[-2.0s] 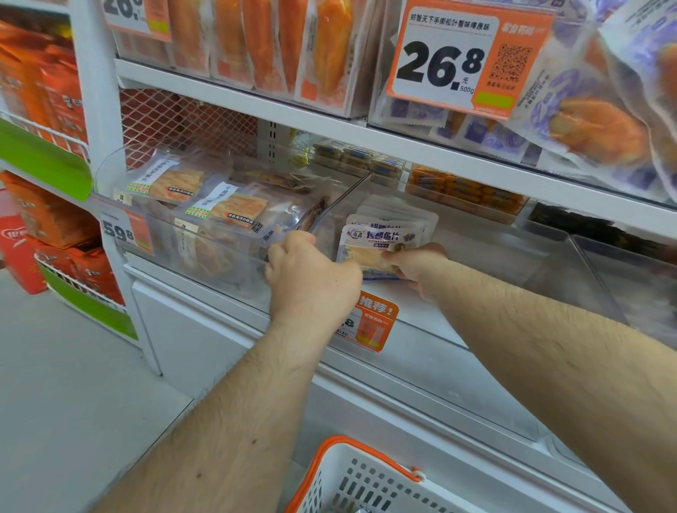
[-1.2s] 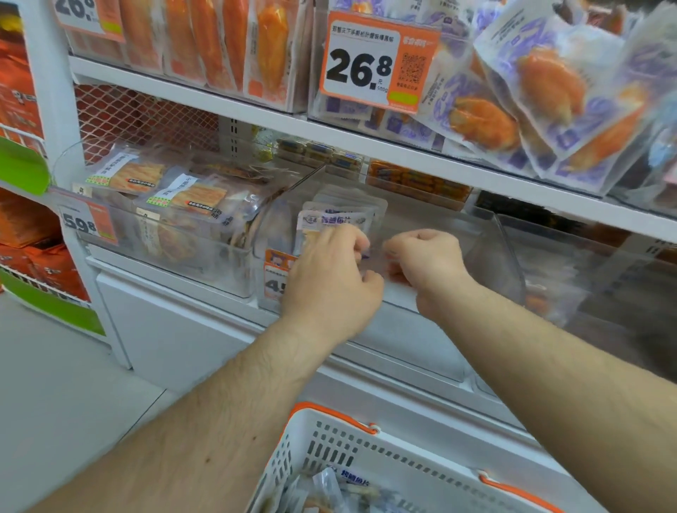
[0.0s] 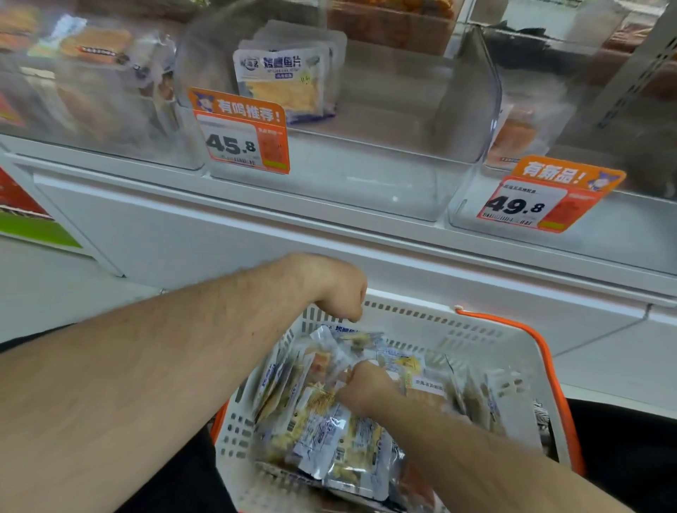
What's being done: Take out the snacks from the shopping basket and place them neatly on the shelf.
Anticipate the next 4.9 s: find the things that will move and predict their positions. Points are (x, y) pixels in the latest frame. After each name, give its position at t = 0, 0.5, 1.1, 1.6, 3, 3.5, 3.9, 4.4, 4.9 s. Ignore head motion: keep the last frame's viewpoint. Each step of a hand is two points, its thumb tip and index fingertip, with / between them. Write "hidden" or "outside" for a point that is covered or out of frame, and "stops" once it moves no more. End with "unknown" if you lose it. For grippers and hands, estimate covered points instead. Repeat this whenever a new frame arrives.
white and blue cod fillet packet: (320, 428) (357, 362) (357, 229) (321, 113) (265, 88) (270, 93) (266, 87) (271, 88) (265, 78)
left hand: (358, 311)/(351, 311) (389, 317)/(359, 301) (338, 198)/(337, 205) (300, 91)/(306, 80) (192, 67)/(168, 40) (200, 63)/(178, 37) (206, 63)/(181, 36) (206, 63)/(182, 38) (207, 52)/(177, 15)
right hand: (346, 389)/(351, 392) (389, 324)/(377, 325) (424, 188)/(422, 223) (372, 139)/(371, 146) (296, 96)/(308, 90) (284, 130)/(310, 101) (264, 113)/(322, 80) (276, 120)/(321, 82) (287, 102)/(304, 93)

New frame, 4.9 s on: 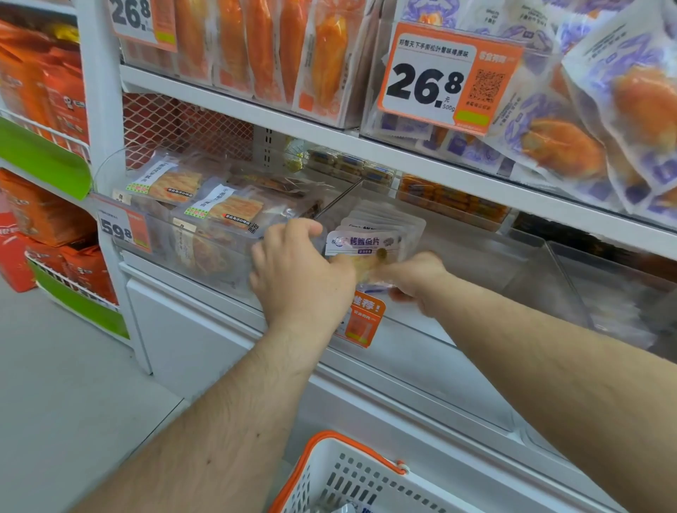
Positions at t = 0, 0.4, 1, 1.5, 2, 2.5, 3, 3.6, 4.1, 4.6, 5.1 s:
white and blue cod fillet packet: (362, 257) (370, 285) (385, 333) (385, 333) (385, 333) (385, 333) (385, 333) (385, 333) (385, 333) (385, 333) hidden
white and blue cod fillet packet: hidden hidden outside outside outside outside outside (479, 302) (387, 323) (368, 289) (362, 283)
left hand: (334, 250)/(318, 220) (434, 356)/(450, 355) outside outside outside outside/(459, 440) (434, 392)/(447, 404) (338, 236)/(340, 267) (296, 226)/(299, 250) (318, 224)/(322, 252) (324, 224)/(329, 252)
right hand: (371, 272)/(389, 268) (458, 289)/(458, 294) (462, 451)/(469, 466) outside outside (499, 478)/(486, 480) (543, 388)/(541, 432) (466, 280)/(487, 282) (391, 318)/(411, 320) (380, 317)/(386, 314) (369, 318)/(376, 309)

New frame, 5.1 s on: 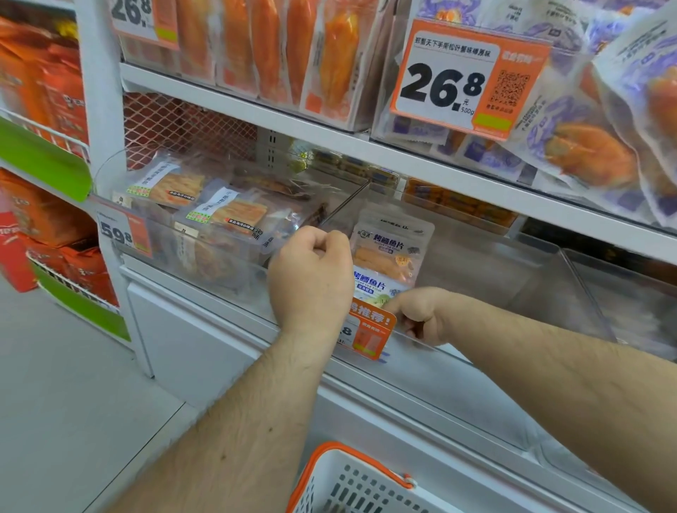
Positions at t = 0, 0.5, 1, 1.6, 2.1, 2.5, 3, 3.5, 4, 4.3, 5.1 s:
white and blue cod fillet packet: (372, 296) (375, 272) (380, 258) (382, 261) (380, 265) (379, 267) (377, 270) (381, 266) (380, 270) (381, 265) (381, 273)
left hand: (331, 232)/(337, 262) (327, 236)/(334, 264) (335, 236)/(342, 265) (342, 237)/(350, 265) (343, 239)/(350, 267) (341, 240)/(347, 267) (343, 238)/(351, 268) (346, 238)/(355, 267) stops
right hand: (376, 326)/(383, 318) (383, 292)/(390, 283) (384, 270)/(418, 254) (375, 272)/(393, 266) (375, 283)/(386, 273) (390, 276)/(393, 269) (385, 289)/(386, 279) (369, 290)/(400, 264) (372, 295)/(392, 270) (369, 292)/(386, 273) (377, 304)/(389, 289)

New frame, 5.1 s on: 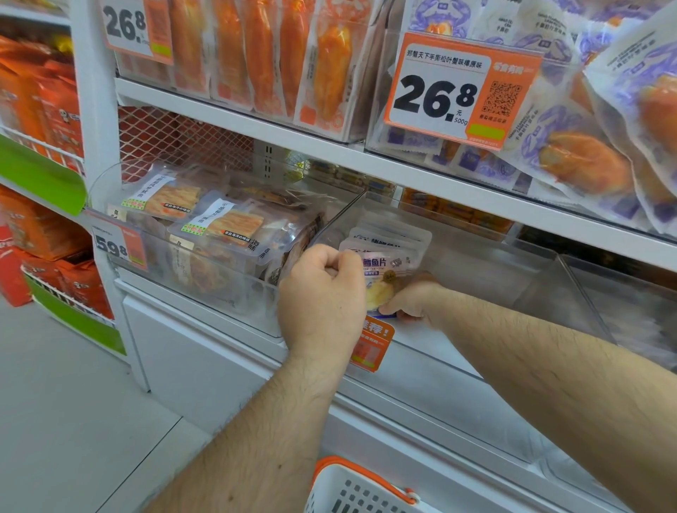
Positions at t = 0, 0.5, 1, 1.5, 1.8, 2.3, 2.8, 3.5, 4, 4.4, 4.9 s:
white and blue cod fillet packet: (379, 282) (386, 311) (385, 344) stops
clear packet of orange squid strips: hidden hidden hidden outside outside outside outside outside outside (613, 379) (604, 373)
left hand: (344, 250)/(353, 278) (354, 252)/(363, 283) (453, 435)/(435, 452) outside outside outside outside (676, 451)/outside (623, 430)/(595, 420) (612, 423)/(576, 410) (621, 426)/(581, 412)
right hand: (376, 314)/(387, 298) (393, 331)/(403, 317) (456, 318)/(461, 321) outside outside outside outside outside outside (623, 373)/(620, 356) (615, 367)/(629, 340)

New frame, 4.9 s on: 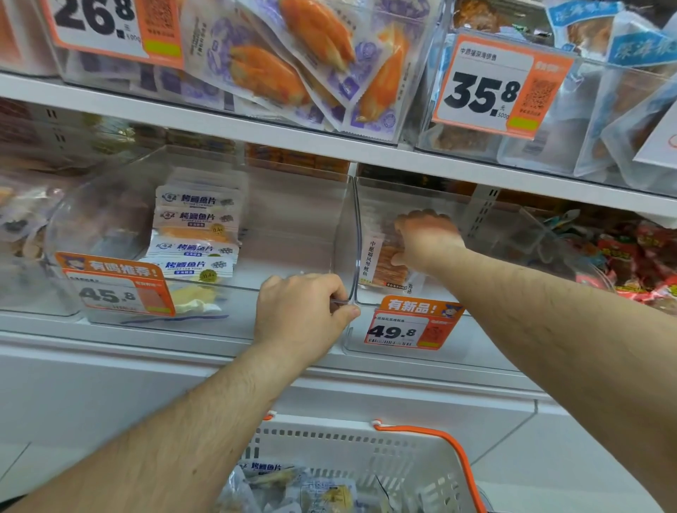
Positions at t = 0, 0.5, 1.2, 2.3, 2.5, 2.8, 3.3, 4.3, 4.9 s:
clear packet of orange squid strips: outside outside outside (283, 492) (321, 437) (335, 405) (339, 401) (405, 268) (388, 274)
left hand: (363, 294)/(343, 294) (352, 300)/(346, 290) (280, 452)/(281, 429) (278, 450)/(276, 407) (282, 446)/(272, 402) (302, 404)/(311, 383) (336, 388)/(318, 377) (333, 316)/(342, 309) (338, 307)/(345, 299)
right hand: (395, 258)/(401, 235) (398, 232)/(403, 228) (303, 460)/(302, 466) (313, 462)/(308, 454) (366, 422)/(364, 414) (384, 397)/(378, 401) (349, 397)/(348, 378) (413, 260)/(411, 258) (388, 263)/(389, 256)

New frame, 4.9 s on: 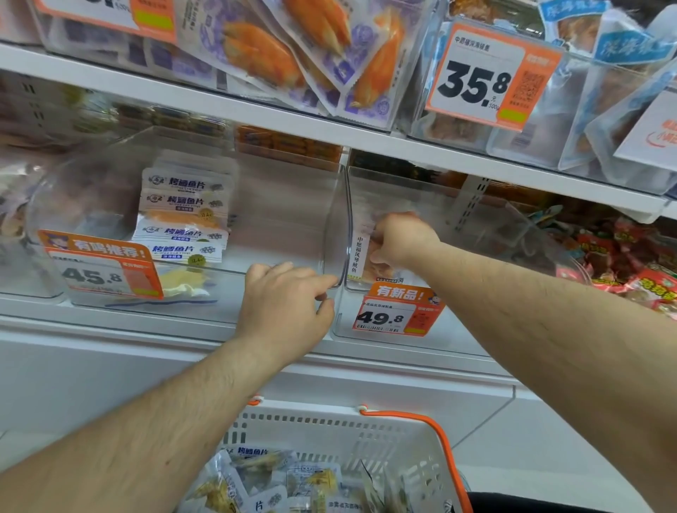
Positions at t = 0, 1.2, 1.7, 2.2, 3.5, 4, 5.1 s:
white and blue cod fillet packet: (217, 484) (217, 484) (217, 484) (226, 480) (243, 302) (203, 231) (187, 240)
left hand: (329, 293)/(335, 285) (269, 437)/(265, 418) (253, 440)/(235, 427) (254, 432)/(251, 410) (198, 302)/(215, 277) (35, 178)/(38, 176) (52, 172)/(55, 165)
right hand: (378, 252)/(378, 246) (294, 417)/(287, 421) outside (256, 474)/(254, 487) (258, 308)/(260, 292) (216, 224)/(224, 220) (182, 242)/(196, 232)

